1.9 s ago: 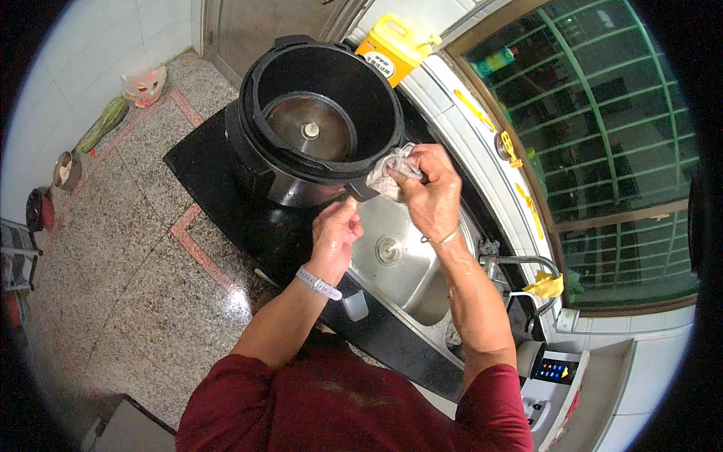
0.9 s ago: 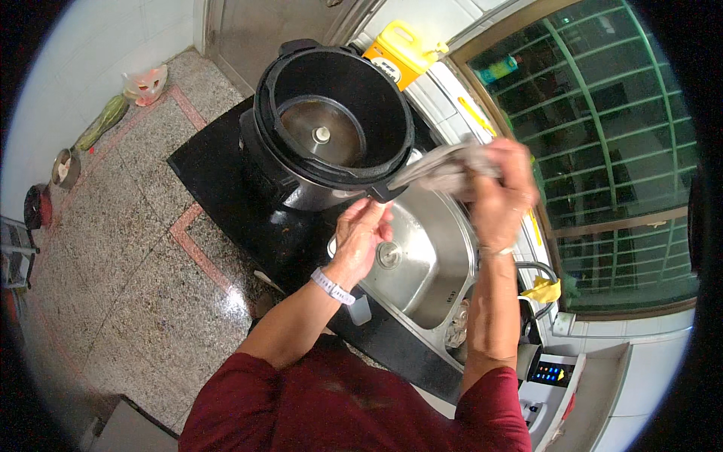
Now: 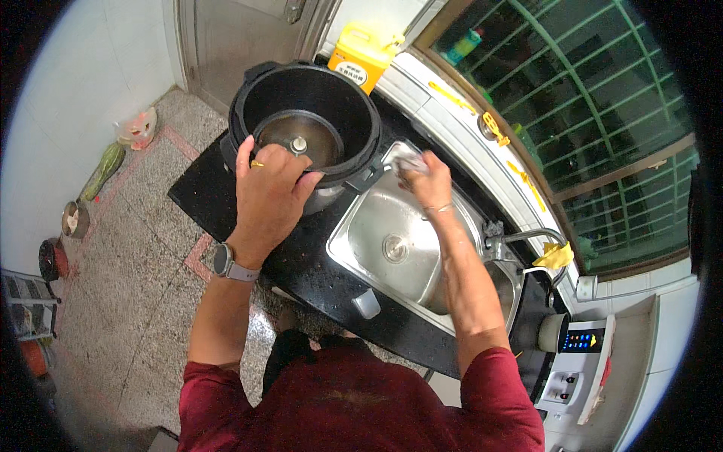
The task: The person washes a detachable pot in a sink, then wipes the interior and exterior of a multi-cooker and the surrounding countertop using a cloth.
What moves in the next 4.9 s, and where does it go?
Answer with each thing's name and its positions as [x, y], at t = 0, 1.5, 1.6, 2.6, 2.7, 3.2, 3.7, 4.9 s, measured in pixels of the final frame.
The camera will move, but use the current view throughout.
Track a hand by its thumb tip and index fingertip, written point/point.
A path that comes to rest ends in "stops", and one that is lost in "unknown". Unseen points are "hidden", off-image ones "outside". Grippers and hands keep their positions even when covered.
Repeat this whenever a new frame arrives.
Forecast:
grey cleaning cloth: [411, 167] [394, 141] [369, 150] [289, 238] [324, 180] [304, 190] [298, 192] [301, 198]
left hand: [312, 179]/[308, 163] [316, 188]/[305, 163] [316, 187]/[303, 162] [295, 172]/[293, 149] [294, 173]/[292, 150] [292, 170]/[284, 146] stops
right hand: [405, 172]/[409, 162] [403, 144]/[393, 138] [355, 162]/[359, 150] [290, 234]/[294, 221] [320, 199]/[333, 178] [307, 210]/[319, 178] [311, 195]/[314, 175] [312, 198]/[316, 176]

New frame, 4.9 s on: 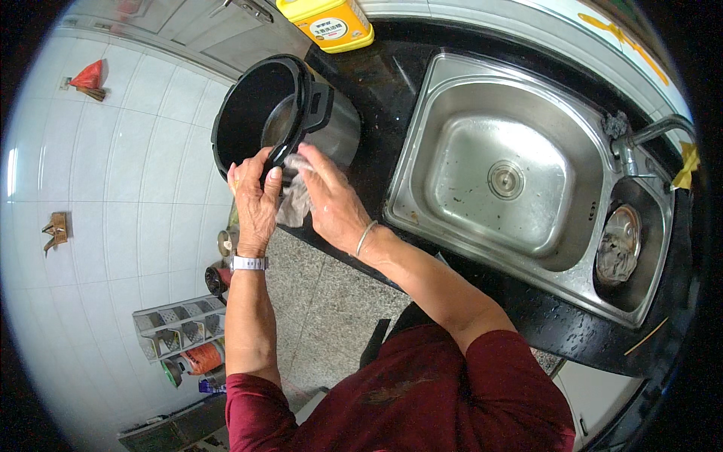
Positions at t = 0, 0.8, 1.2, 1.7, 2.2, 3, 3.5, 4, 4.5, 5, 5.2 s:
black and steel multi-cooker: [287, 121] [285, 121] [286, 121] [281, 123] [284, 124] [288, 124] [288, 118] [265, 134] [216, 176] [200, 213] [196, 211]
grey cleaning cloth: [295, 192] [300, 189] [300, 190] [337, 129] [319, 198] [401, 93] [393, 105] [421, 52] [351, 75] [297, 107] [304, 182]
left hand: [282, 169]/[271, 150] [280, 168]/[274, 151] [281, 168]/[272, 150] [282, 168]/[272, 150] [279, 168]/[272, 153] [302, 175]/[274, 150] [305, 184]/[286, 172] [246, 192]/[236, 186] [180, 206]/[180, 206] [163, 242]/[162, 241] [163, 238]/[169, 237]
right hand: [309, 185]/[304, 163] [315, 181]/[308, 159] [315, 182]/[308, 162] [326, 147]/[334, 124] [327, 212]/[318, 191] [413, 90]/[402, 78] [380, 127]/[373, 116] [391, 71]/[398, 58] [343, 96]/[339, 87] [295, 126]/[294, 119] [311, 189]/[296, 192]

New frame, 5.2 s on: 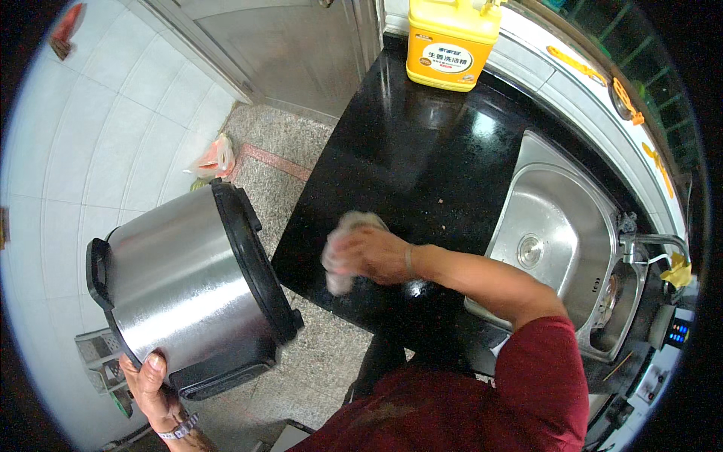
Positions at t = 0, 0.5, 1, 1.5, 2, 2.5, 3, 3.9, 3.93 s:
black and steel multi-cooker: [194, 292] [197, 295] [201, 282] [215, 264] [231, 273] [293, 262] [403, 242] [474, 232] [474, 231]
grey cleaning cloth: [348, 246] [359, 228] [409, 207] [400, 328] [438, 216] [535, 146] [460, 233] [560, 289] [563, 288]
left hand: [154, 355]/[148, 330] [154, 359]/[148, 334] [152, 339]/[145, 319] [151, 324]/[142, 296] [167, 331]/[156, 299] [239, 330]/[220, 299] [383, 283]/[332, 247] [474, 256]/[457, 243] [475, 256]/[458, 242]
right hand: [356, 256]/[338, 259] [361, 244]/[337, 240] [394, 221]/[397, 194] [392, 354]/[377, 336] [438, 236]/[428, 219] [533, 155]/[538, 151] [461, 251]/[475, 228] [565, 295]/[562, 282] [567, 297]/[565, 283]

